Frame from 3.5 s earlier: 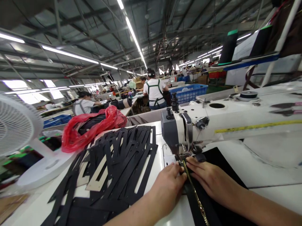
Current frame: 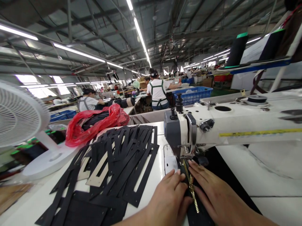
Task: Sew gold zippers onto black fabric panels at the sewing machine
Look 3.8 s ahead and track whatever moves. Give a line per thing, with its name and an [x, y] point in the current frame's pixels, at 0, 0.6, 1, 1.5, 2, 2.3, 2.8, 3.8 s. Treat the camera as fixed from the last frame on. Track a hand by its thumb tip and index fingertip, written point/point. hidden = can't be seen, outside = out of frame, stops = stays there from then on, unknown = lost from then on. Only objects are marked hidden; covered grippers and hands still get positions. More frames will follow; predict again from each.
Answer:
black fabric panel with gold zipper: [193, 179] [190, 171] [190, 168] [191, 167] [193, 169] [194, 167] [193, 163] [199, 160]
left hand: [189, 198]/[192, 189] [182, 178]/[185, 177] [183, 183]/[186, 179] [184, 181]/[187, 176] [184, 180]/[189, 176] [186, 193]/[189, 180] [184, 183]/[181, 171] [182, 177]/[184, 175]
right hand: [198, 185]/[188, 168] [191, 167]/[183, 162] [189, 165]/[191, 163] [189, 163]/[193, 166] [191, 161]/[193, 165] [198, 190]/[188, 178] [194, 170]/[184, 170] [199, 175]/[185, 169]

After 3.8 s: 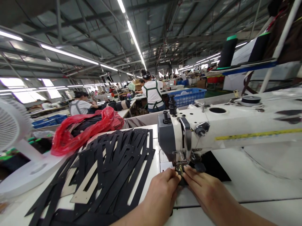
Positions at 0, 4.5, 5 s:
black fabric panel with gold zipper: [196, 165] [212, 181] [217, 179]
left hand: [179, 185]/[181, 182] outside/[236, 222] outside/[227, 219]

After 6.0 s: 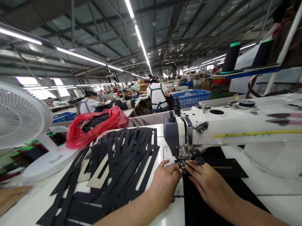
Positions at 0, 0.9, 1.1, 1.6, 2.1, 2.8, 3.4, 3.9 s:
black fabric panel with gold zipper: [210, 169] [211, 165] [211, 163] [210, 163] [209, 162] [209, 163] [226, 187] outside
left hand: [179, 175]/[182, 175] [180, 171]/[183, 176] [180, 170]/[183, 174] [179, 172]/[182, 172] [180, 173]/[182, 173] [182, 173]/[183, 172] [176, 175]/[178, 173] outside/[189, 218]
right hand: [195, 174]/[186, 168] [192, 171]/[183, 169] [191, 169]/[183, 168] [191, 169]/[184, 168] [191, 168]/[184, 167] [191, 168]/[184, 167] [199, 203]/[200, 171] outside/[251, 221]

